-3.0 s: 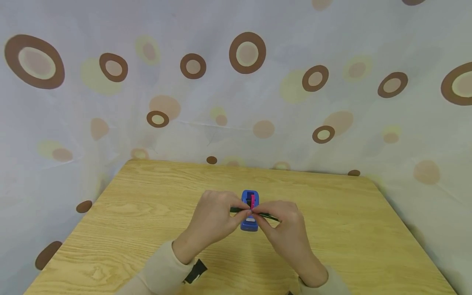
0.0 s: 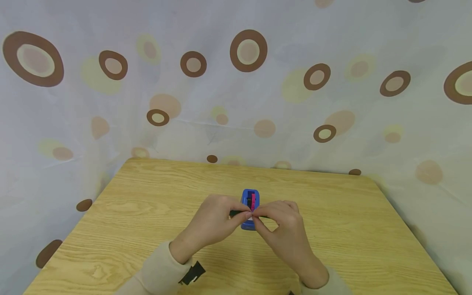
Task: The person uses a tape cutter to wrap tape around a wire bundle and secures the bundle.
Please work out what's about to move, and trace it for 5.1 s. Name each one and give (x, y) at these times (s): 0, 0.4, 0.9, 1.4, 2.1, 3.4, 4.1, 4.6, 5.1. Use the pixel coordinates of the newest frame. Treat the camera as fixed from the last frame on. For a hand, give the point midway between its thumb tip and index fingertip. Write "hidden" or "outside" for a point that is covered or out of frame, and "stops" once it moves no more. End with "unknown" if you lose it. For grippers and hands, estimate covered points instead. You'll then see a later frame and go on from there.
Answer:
green wire bundle: (252, 214) (252, 214) (253, 213) (254, 214) (253, 215) (251, 231) (248, 246) (244, 259) (242, 271)
left hand: (257, 212) (257, 212) (258, 211) (260, 211) (255, 213) (246, 225) (240, 239) (237, 253) (236, 265)
right hand: (257, 215) (257, 214) (257, 213) (259, 214) (262, 216) (267, 230) (266, 245) (263, 256) (260, 267)

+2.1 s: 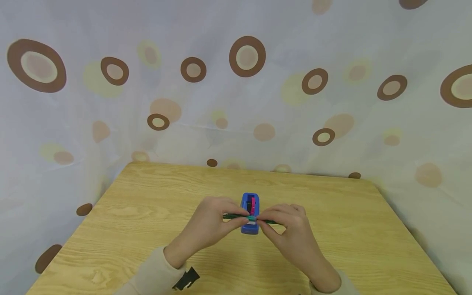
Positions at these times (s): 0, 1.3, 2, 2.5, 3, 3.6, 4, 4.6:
green wire bundle: (252, 218) (250, 233) (247, 249) (244, 263) (242, 275) (241, 284) (239, 288) (239, 290)
left hand: (254, 216) (245, 228) (239, 242) (236, 256) (235, 268) (234, 278) (234, 283) (232, 285)
right hand: (261, 219) (266, 233) (265, 248) (262, 260) (259, 270) (257, 279) (257, 282) (257, 286)

